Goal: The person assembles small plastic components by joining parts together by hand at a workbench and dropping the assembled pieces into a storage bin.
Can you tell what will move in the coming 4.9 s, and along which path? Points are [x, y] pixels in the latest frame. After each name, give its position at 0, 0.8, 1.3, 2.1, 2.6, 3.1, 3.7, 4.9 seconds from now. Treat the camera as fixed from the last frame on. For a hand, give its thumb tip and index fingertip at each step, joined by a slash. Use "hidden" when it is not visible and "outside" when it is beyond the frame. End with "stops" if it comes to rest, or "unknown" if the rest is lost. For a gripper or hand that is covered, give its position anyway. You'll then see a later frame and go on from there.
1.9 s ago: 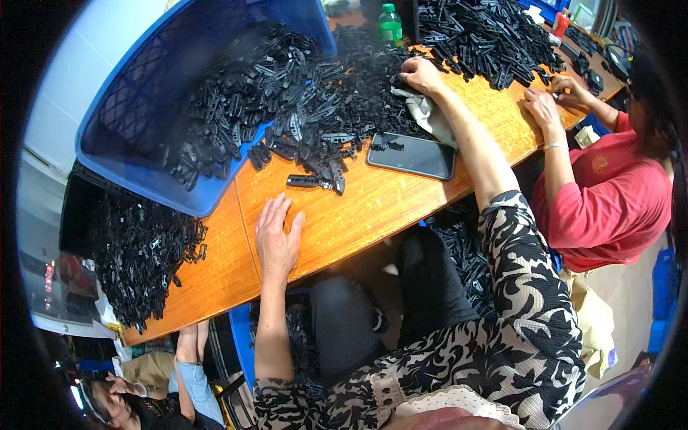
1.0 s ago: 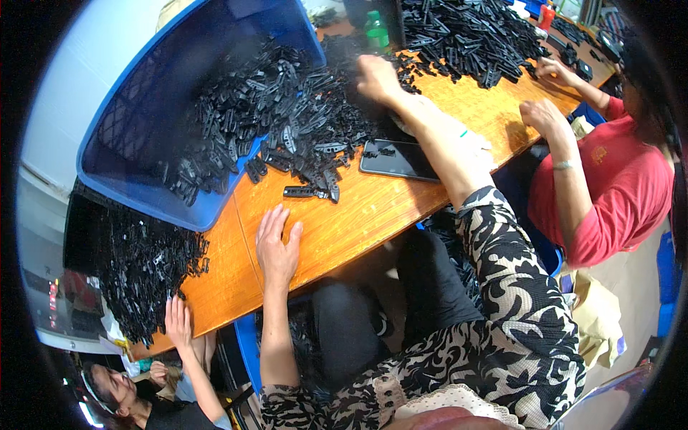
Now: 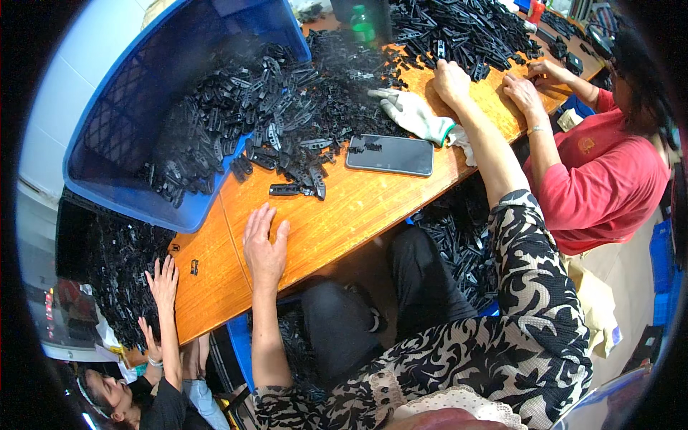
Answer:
white work glove: [413, 114] [413, 114] [413, 114] [413, 114] [413, 114] [393, 115] [428, 59] [447, 112]
right hand: [438, 72]/[440, 70] [392, 67]/[395, 67] [383, 53]/[387, 47] [381, 49]/[387, 53] [366, 55]/[368, 55] [407, 122]/[415, 116] [447, 53]/[449, 47] [354, 153]/[351, 140]

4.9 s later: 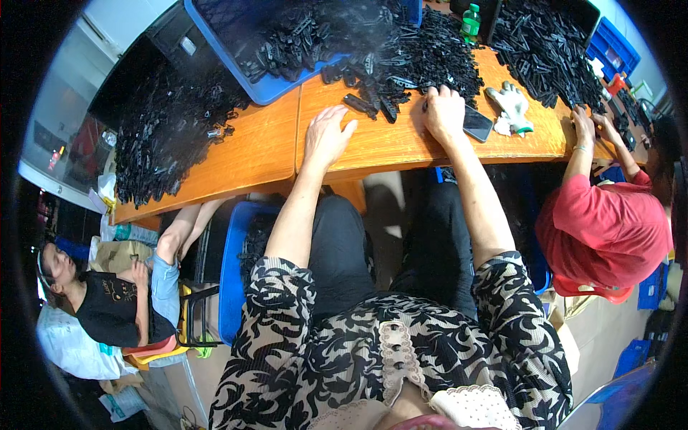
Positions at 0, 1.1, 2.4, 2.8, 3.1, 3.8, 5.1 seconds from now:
black plastic clip: [360, 105] [360, 105] [356, 114] [353, 113] [356, 115] [356, 140] hidden
left hand: [353, 123]/[342, 109] [351, 122]/[340, 108] [347, 112]/[357, 102] [347, 116]/[357, 102] [349, 118]/[360, 104] [350, 128]/[366, 138] [379, 112]/[367, 108]
right hand: [427, 106]/[427, 95] [411, 124]/[414, 119] [379, 98]/[385, 98] [365, 119]/[363, 110] [368, 119]/[367, 110] [373, 132]/[365, 127] [400, 107]/[396, 93]

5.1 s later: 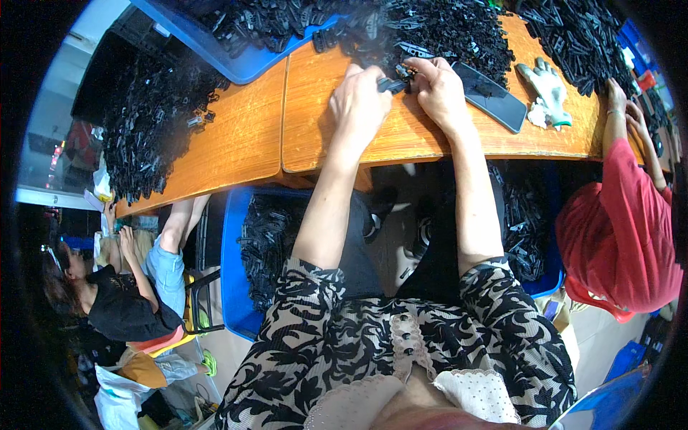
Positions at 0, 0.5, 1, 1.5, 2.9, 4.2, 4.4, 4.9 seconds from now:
black plastic clip: [391, 85] [342, 96] [335, 99] [337, 118] hidden [327, 115] [327, 116] [330, 110]
black plastic clip: hidden hidden hidden hidden hidden [349, 96] [350, 96] [349, 123]
left hand: [390, 86]/[376, 81] [339, 101]/[338, 89] [336, 104]/[337, 85] [331, 105]/[343, 105] [374, 61]/[358, 56] [345, 105]/[341, 86] [344, 104]/[341, 87] [341, 102]/[348, 106]
right hand: [418, 80]/[413, 63] [365, 84]/[365, 77] [360, 112]/[351, 101] [364, 110]/[356, 103] [411, 88]/[415, 83] [368, 108]/[362, 99] [371, 110]/[366, 102] [372, 114]/[365, 110]

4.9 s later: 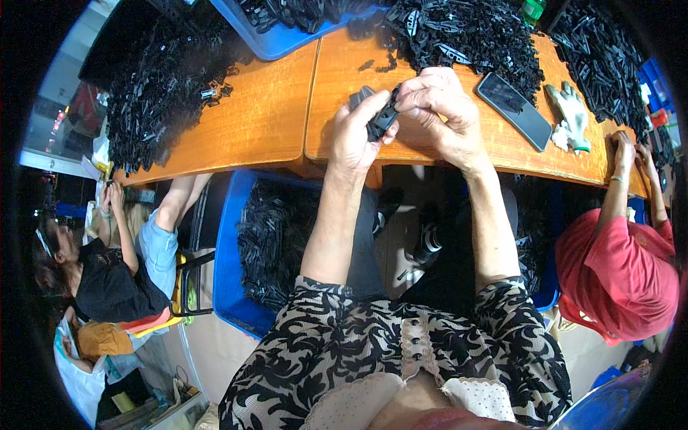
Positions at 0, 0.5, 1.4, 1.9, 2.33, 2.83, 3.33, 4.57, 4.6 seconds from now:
black plastic clip: [358, 103] [365, 105] [283, 205] hidden hidden hidden hidden hidden hidden
black plastic clip: [368, 99] [375, 100] [290, 204] hidden hidden hidden hidden hidden hidden
black plastic clip: [384, 116] [388, 122] [299, 203] hidden hidden hidden hidden hidden hidden
black plastic clip: hidden hidden hidden hidden hidden [316, 83] [323, 81] [378, 101] [378, 101]
left hand: [376, 93]/[383, 98] [388, 98]/[394, 106] [295, 218]/[285, 198] [376, 15]/[370, 3] [376, 33]/[379, 23] [298, 53]/[296, 49] [326, 79]/[318, 77] [367, 98]/[374, 85] [368, 99]/[375, 85]
right hand: [411, 111]/[406, 105] [415, 118]/[415, 111] [421, 108]/[422, 98] [423, 106]/[425, 96] [424, 107]/[434, 100] [424, 105]/[435, 102] [425, 99]/[428, 97] stops

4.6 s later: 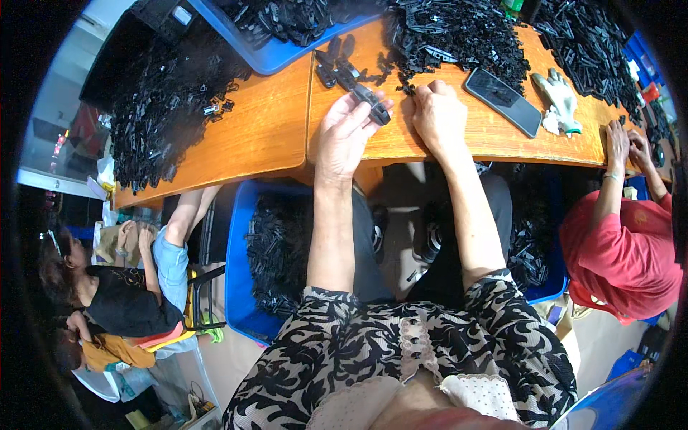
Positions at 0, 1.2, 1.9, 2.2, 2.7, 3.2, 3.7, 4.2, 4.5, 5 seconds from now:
black plastic clip: [371, 105] [367, 109] [372, 139] [320, 112] [320, 103] [320, 96] [358, 123] [366, 129] [360, 129] [289, 119]
black plastic clip: [326, 75] [326, 75] [326, 75] [326, 75] [335, 84] [344, 93] [367, 96] [375, 95] [370, 92] [292, 102]
left hand: [362, 104]/[366, 90] [355, 101]/[370, 91] [367, 112]/[382, 127] [307, 97]/[324, 101] [323, 69]/[306, 69] [329, 86]/[332, 83] [358, 103]/[365, 83] [369, 106]/[375, 90] [363, 100]/[369, 87] [295, 88]/[293, 85]
right hand: [410, 99]/[420, 97] [399, 104]/[398, 99] [398, 131]/[386, 123] [433, 89]/[425, 80] [407, 102]/[410, 98] [403, 106]/[412, 100] [389, 104]/[390, 96] [392, 110]/[391, 100] [386, 119]/[381, 104] [366, 119]/[352, 100]

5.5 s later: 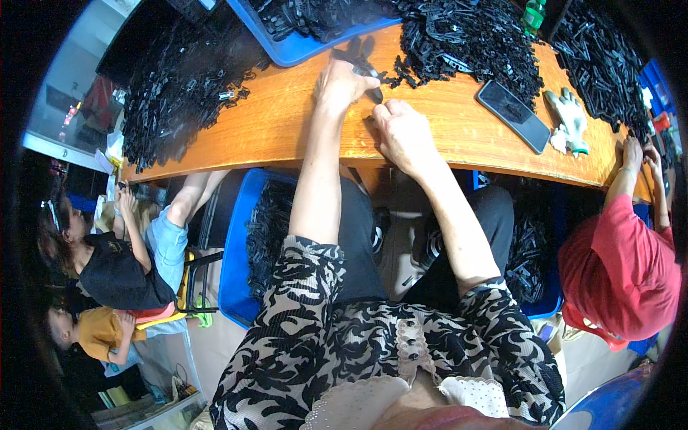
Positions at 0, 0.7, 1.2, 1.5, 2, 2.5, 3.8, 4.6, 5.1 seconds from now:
black plastic clip: [324, 114] [353, 122] [356, 124] [358, 127] [359, 130] [353, 131] hidden hidden hidden
black plastic clip: [331, 104] [363, 122] [366, 125] [364, 142] [361, 151] [359, 145] hidden hidden hidden
black plastic clip: [373, 90] [383, 105] [388, 108] [383, 127] [379, 137] [381, 131] hidden hidden hidden
black plastic clip: hidden [367, 68] [367, 68] [367, 68] [367, 68] [367, 68] [370, 81] [408, 101] [411, 105]
left hand: [373, 82]/[363, 82] [370, 106]/[370, 89] [376, 109]/[379, 95] [376, 110]/[386, 114] [380, 115]/[388, 124] [378, 145]/[379, 137] [362, 88]/[367, 74] [401, 109]/[413, 96] [404, 109]/[414, 99]
right hand: [381, 127]/[383, 122] [401, 119]/[404, 109] [403, 122]/[399, 109] [407, 127]/[397, 119] [410, 139]/[400, 130] [394, 117]/[391, 108] [413, 114]/[416, 111] [422, 119]/[424, 109] [423, 122]/[424, 114]

